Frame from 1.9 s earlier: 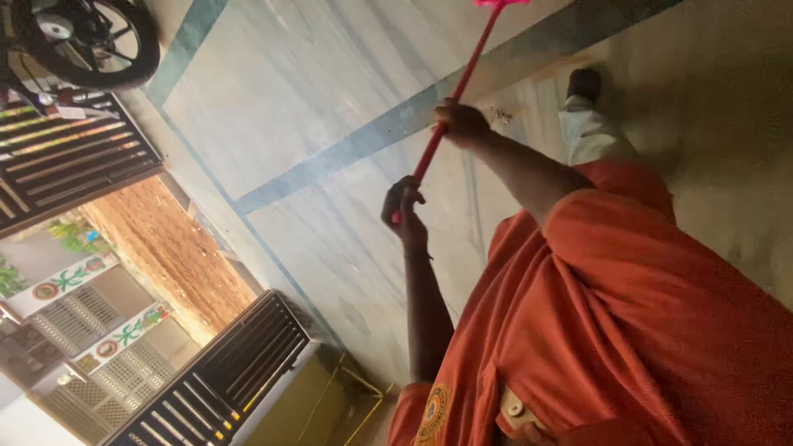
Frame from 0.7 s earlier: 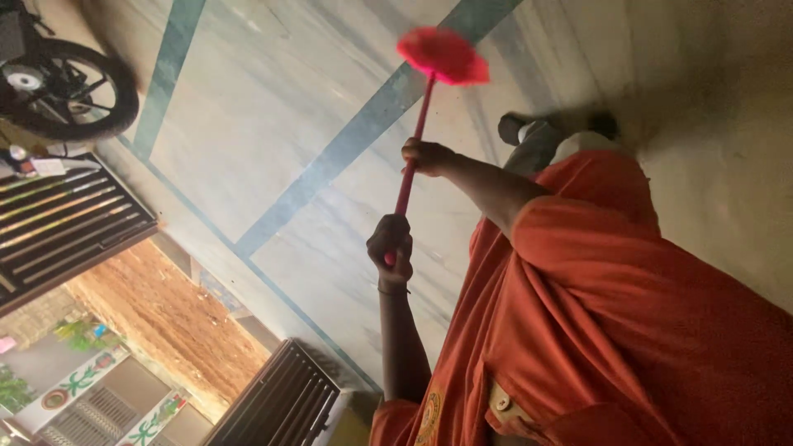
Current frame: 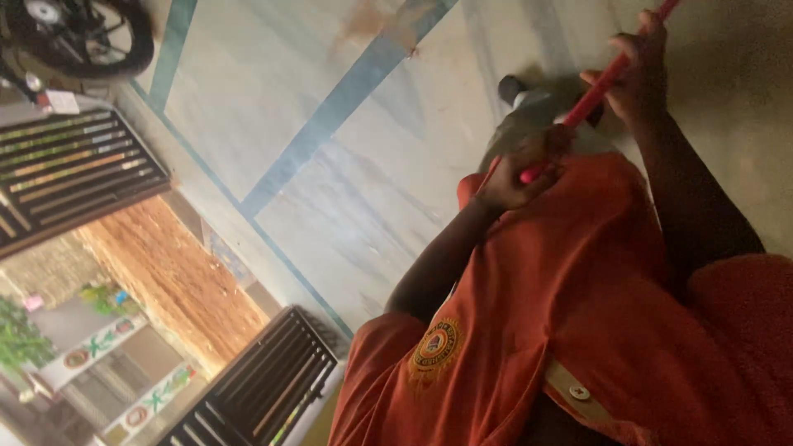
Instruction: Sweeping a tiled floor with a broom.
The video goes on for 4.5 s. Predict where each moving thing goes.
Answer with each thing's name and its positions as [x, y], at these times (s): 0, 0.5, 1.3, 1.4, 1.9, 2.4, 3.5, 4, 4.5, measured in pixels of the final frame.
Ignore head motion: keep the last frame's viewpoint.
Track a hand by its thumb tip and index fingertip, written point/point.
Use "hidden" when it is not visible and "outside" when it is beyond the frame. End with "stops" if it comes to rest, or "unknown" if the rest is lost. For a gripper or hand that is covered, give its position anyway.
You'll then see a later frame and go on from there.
pink long-handled broom: [603, 84] [569, 139] [381, 224] [425, 229] [407, 255] [457, 310] [460, 53] [406, 72] outside
left hand: [552, 176]/[557, 165] [508, 193]/[523, 175] [329, 308]/[332, 305] [373, 295]/[374, 292] [340, 329]/[343, 323] [374, 394]/[376, 392] [379, 131]/[384, 125] [384, 205]/[372, 197] [789, 221]/[787, 198]
right hand: [588, 80]/[612, 55] [536, 148]/[558, 136] [382, 232]/[382, 222] [424, 225]/[432, 210] [368, 275]/[380, 261] [415, 299]/[428, 296] [421, 75]/[436, 68] [388, 102]/[390, 98] outside

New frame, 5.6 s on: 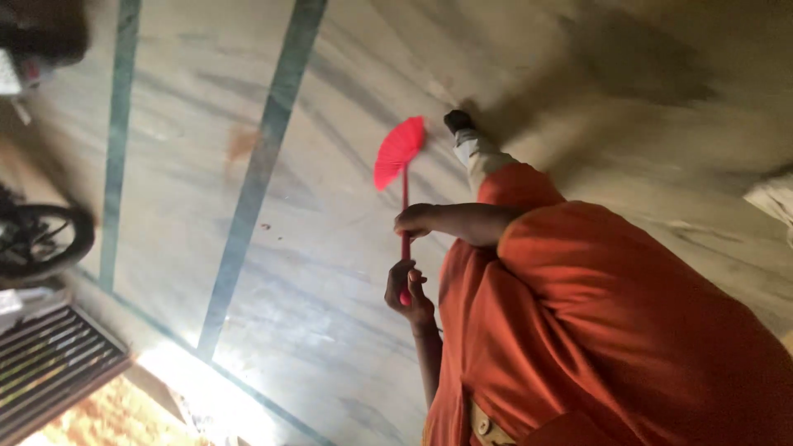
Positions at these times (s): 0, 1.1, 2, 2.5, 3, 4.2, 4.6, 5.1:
pink long-handled broom: [405, 198] outside outside outside outside [640, 297] [640, 330] [503, 315]
left hand: [408, 269]/[414, 264] outside outside outside outside [551, 341]/[561, 330] [591, 445]/[589, 410] [473, 382]/[473, 375]
right hand: [411, 246]/[410, 236] [708, 154]/[711, 146] outside [781, 103]/outside [766, 166]/[791, 149] [548, 277]/[558, 273] [555, 291]/[570, 289] [488, 286]/[499, 281]

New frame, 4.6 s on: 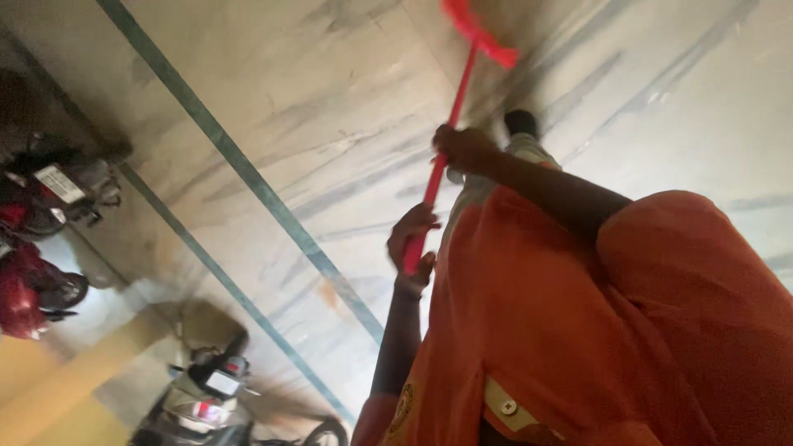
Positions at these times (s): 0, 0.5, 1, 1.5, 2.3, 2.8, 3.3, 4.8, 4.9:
pink long-handled broom: [454, 118] [430, 219] [371, 344] [372, 262] [271, 339] [298, 317] [285, 326] [297, 376] [307, 396]
left hand: [433, 248]/[425, 225] [429, 288]/[424, 284] [394, 419]/[393, 419] [366, 343]/[360, 335] [273, 395]/[271, 397] [287, 353]/[289, 353] [276, 389]/[271, 382] [293, 420]/[291, 420] [300, 432]/[299, 433]
right hand: [433, 163]/[442, 147] [435, 208]/[440, 196] [400, 328]/[396, 317] [403, 243]/[407, 233] [314, 323]/[308, 316] [322, 298]/[320, 293] [320, 297]/[316, 290] [324, 349]/[318, 347] [329, 373]/[326, 370]

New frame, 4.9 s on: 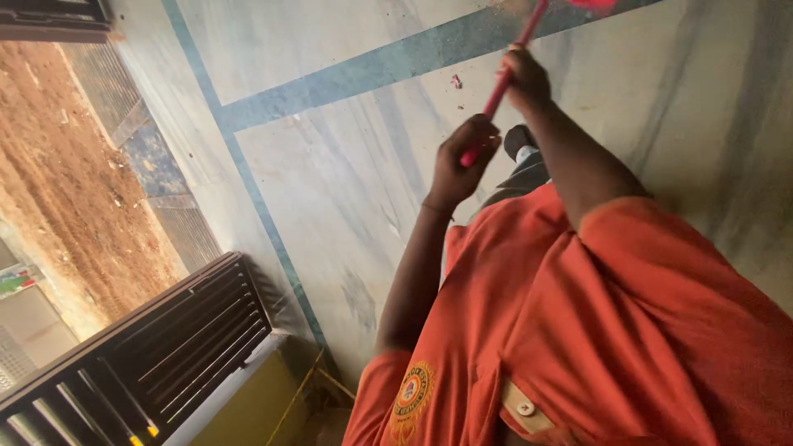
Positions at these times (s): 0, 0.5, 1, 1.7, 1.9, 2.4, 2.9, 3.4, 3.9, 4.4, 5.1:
pink long-handled broom: [508, 72] [455, 154] [699, 252] [518, 172] [389, 146] [454, 180] [315, 166] [414, 267] [474, 309] [359, 311] [249, 241]
left hand: [497, 143]/[492, 139] [484, 263]/[471, 268] [618, 331]/[611, 320] [467, 247]/[464, 235] [353, 227]/[353, 218] [373, 226]/[375, 226] [257, 232]/[261, 220] [336, 316]/[334, 313] [401, 336]/[401, 333] [294, 385]/[296, 378] [213, 314]/[212, 312]
right hand: [496, 74]/[504, 67] [447, 163]/[452, 150] [651, 230]/[669, 227] [496, 165]/[504, 164] [386, 147]/[388, 145] [457, 172]/[466, 171] [320, 168]/[320, 165] [407, 253]/[413, 247] [464, 275]/[468, 283] [359, 287]/[363, 284] [254, 233]/[262, 229]

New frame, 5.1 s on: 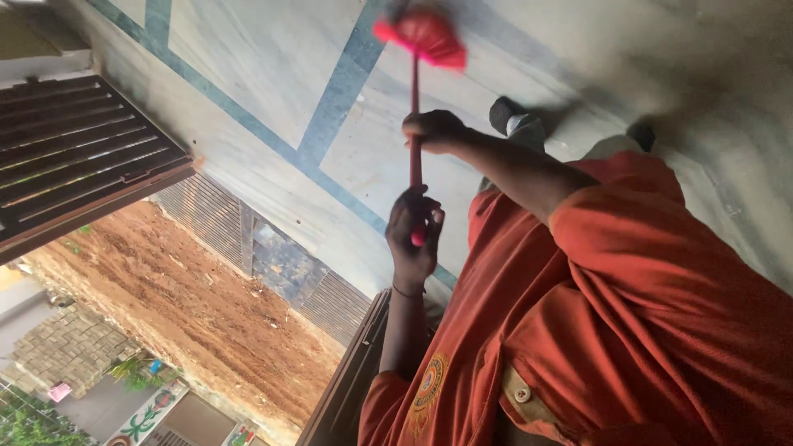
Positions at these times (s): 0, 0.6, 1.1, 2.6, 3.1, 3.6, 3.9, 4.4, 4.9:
pink long-handled broom: [415, 114] [767, 153] outside outside outside outside outside outside outside
left hand: [437, 208]/[433, 207] [741, 266]/[743, 254] outside outside outside outside outside outside outside
right hand: [408, 148]/[414, 136] [684, 120]/[715, 106] outside outside outside outside outside outside outside

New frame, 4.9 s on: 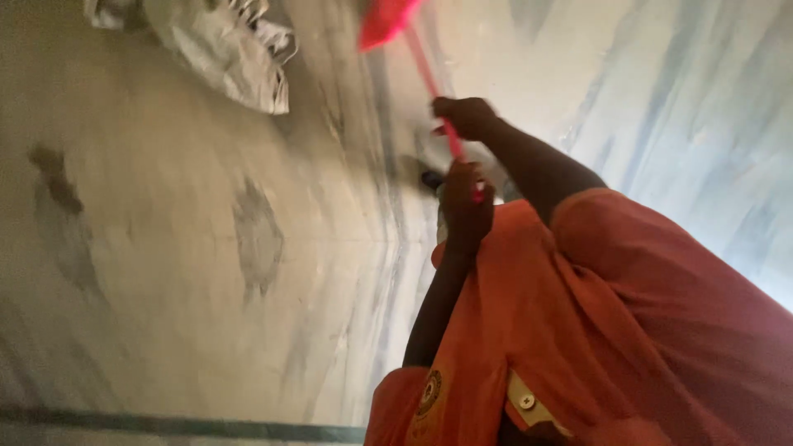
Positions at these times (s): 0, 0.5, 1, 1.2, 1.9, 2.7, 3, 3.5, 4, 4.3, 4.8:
pink long-handled broom: [431, 89] [522, 124] [537, 74] [650, 95] [738, 145] outside outside outside outside outside outside
left hand: [485, 180]/[480, 171] [488, 230]/[488, 223] [636, 165]/[622, 148] [725, 179]/[720, 158] [745, 272]/[752, 266] outside outside outside outside outside outside
right hand: [435, 134]/[438, 114] [489, 167]/[501, 153] [519, 104]/[512, 103] [616, 95]/[611, 92] [658, 174]/[660, 167] [783, 129]/[773, 136] [774, 157]/[771, 147] outside [778, 209]/[783, 207] [733, 201]/[737, 189] [724, 265]/[728, 258]

